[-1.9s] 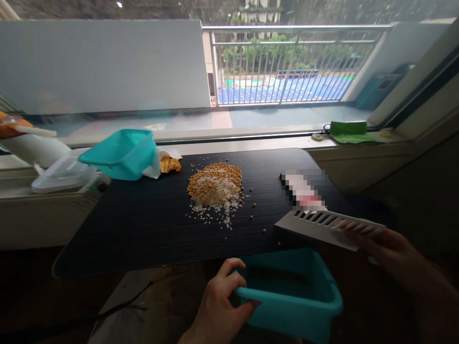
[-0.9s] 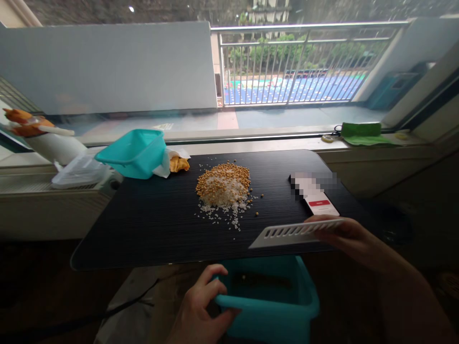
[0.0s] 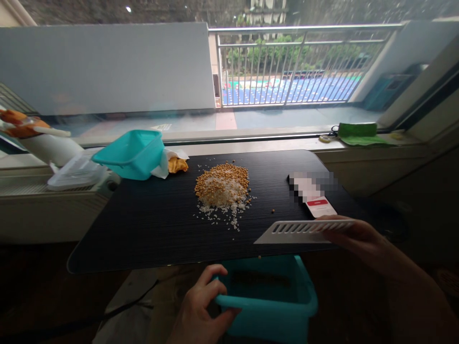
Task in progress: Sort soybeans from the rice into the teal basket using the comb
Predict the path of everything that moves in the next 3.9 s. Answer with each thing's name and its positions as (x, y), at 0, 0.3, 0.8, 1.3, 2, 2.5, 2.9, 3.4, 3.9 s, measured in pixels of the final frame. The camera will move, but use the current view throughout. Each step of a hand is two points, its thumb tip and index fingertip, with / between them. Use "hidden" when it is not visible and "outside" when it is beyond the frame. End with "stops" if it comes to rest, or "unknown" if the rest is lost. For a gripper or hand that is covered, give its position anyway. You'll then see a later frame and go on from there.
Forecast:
white slotted plastic comb: (304, 231) (332, 213) (337, 233) (318, 207) (293, 206) (301, 239) (291, 204) (292, 207) (281, 210)
teal plastic basket: (264, 296) (268, 295) (277, 295) (274, 296) (261, 296) (261, 298) (261, 297) (257, 298) (254, 299)
left hand: (229, 303)/(225, 307) (232, 304)/(229, 307) (240, 303)/(237, 307) (238, 305)/(234, 309) (224, 307)/(221, 310) (226, 308)/(221, 311) (225, 309)/(220, 312) (220, 308)/(217, 312) (217, 309)/(215, 314)
right hand: (322, 228)/(313, 225) (345, 218)/(342, 215) (359, 237)/(349, 232) (331, 214)/(326, 209) (307, 211)/(302, 208) (321, 239)/(311, 233) (302, 209)/(297, 205) (308, 212)/(302, 209) (294, 217)/(290, 213)

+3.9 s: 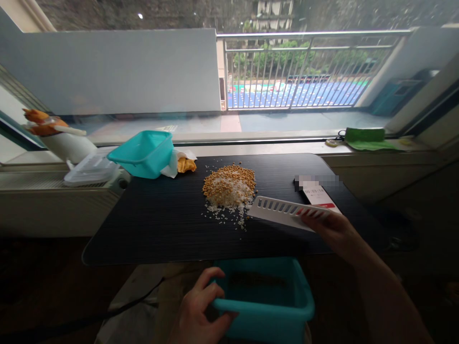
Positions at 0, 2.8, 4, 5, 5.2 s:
white slotted plastic comb: (290, 212) (205, 189) (193, 196) (271, 210) (286, 200)
teal plastic basket: (262, 299) hidden (157, 292) (228, 293) (252, 293)
right hand: (303, 219)/(298, 215) (219, 187)/(215, 187) (202, 197)/(205, 198) (283, 217)/(277, 214) (299, 206)/(294, 203)

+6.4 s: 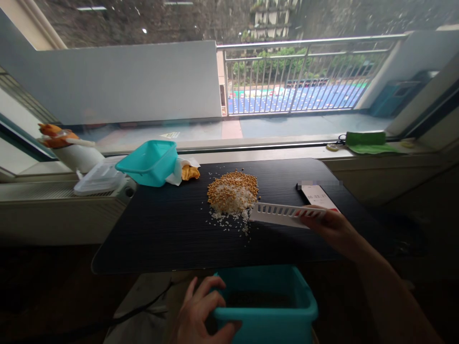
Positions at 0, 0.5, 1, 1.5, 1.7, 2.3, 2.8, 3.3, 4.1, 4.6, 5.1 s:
white slotted plastic comb: (287, 214) (294, 238) (295, 196) (302, 203) (299, 207) (309, 252) (279, 202) (273, 205) (263, 227) (275, 209) (277, 214)
teal plastic basket: (264, 304) (265, 305) (266, 304) (267, 303) (267, 304) (269, 305) (263, 304) (255, 305) (249, 304) (245, 304) (245, 304)
left hand: (226, 319)/(222, 319) (228, 317)/(224, 319) (225, 319)/(224, 319) (228, 316)/(226, 318) (228, 315)/(227, 316) (230, 313)/(229, 317) (222, 319)/(222, 320) (217, 316)/(216, 316) (213, 313)/(209, 316) stops
right hand: (300, 218)/(296, 216) (313, 240)/(303, 237) (307, 200)/(303, 199) (316, 206)/(312, 204) (313, 211)/(308, 210) (326, 244)/(315, 240) (289, 206)/(286, 205) (284, 208)/(280, 208) (276, 226)/(271, 227) (288, 212)/(284, 213) (290, 217)/(287, 215)

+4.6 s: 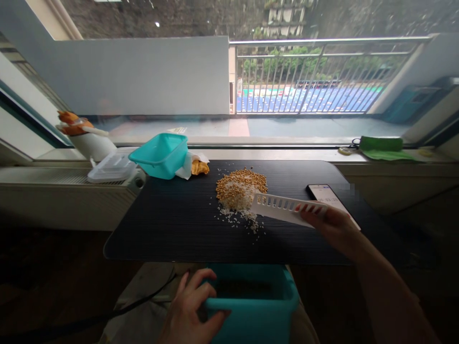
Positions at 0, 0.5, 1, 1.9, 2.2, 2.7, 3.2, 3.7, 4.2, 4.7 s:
white slotted plastic comb: (287, 208) (289, 214) (294, 222) (296, 203) (294, 206) (298, 209) (301, 220) (305, 236) (297, 213) (286, 213)
teal plastic basket: (251, 300) (251, 300) (255, 301) (255, 300) (257, 301) (257, 301) (260, 302) (266, 303) (263, 302) (253, 300)
left hand: (215, 306)/(213, 308) (216, 306)/(214, 309) (218, 306)/(216, 311) (218, 308)/(218, 310) (219, 308)/(218, 310) (219, 307)/(219, 309) (224, 307)/(223, 310) (230, 307)/(228, 310) (228, 307)/(226, 309) (218, 302)/(218, 305)
right hand: (301, 213)/(296, 213) (303, 217)/(298, 216) (311, 226)/(302, 224) (307, 204)/(302, 203) (306, 209)/(301, 207) (312, 212)/(306, 210) (318, 224)/(312, 221) (326, 239)/(316, 235) (312, 217)/(306, 216) (299, 216)/(293, 214)

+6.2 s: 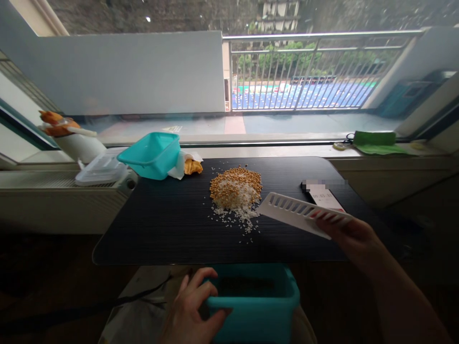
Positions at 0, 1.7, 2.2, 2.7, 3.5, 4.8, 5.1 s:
white slotted plastic comb: (303, 214) (298, 197) (303, 203) (312, 220) (332, 226) (289, 206) (289, 212)
teal plastic basket: (252, 300) hidden hidden (266, 295) (286, 300) (251, 296) (252, 297)
right hand: (315, 220)/(309, 217) (308, 200)/(305, 199) (315, 207)/(310, 206) (326, 224)/(321, 222) (351, 233)/(344, 229) (304, 208)/(298, 206) (304, 213)/(300, 211)

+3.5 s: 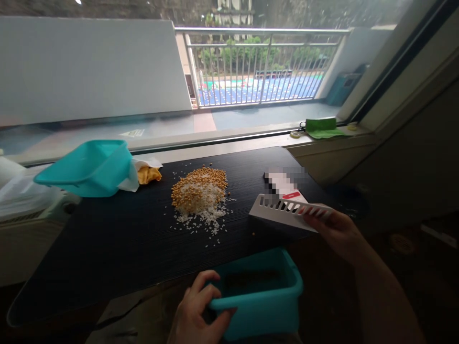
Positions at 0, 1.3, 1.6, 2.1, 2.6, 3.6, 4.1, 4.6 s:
white slotted plastic comb: (288, 211) (249, 201) (249, 207) (248, 214) (246, 224) (242, 194) (249, 200) (253, 207)
teal plastic basket: (257, 291) (224, 299) (225, 300) (227, 300) stops
left hand: (224, 304)/(220, 308) (189, 318)/(186, 322) (190, 317)/(188, 321) (190, 317)/(189, 321) stops
right hand: (302, 215)/(298, 212) (261, 201)/(258, 199) (260, 206)/(259, 204) (262, 214)/(258, 212) (260, 222)/(256, 221) (253, 193)/(252, 192) (260, 200)/(260, 198) (265, 206)/(263, 204)

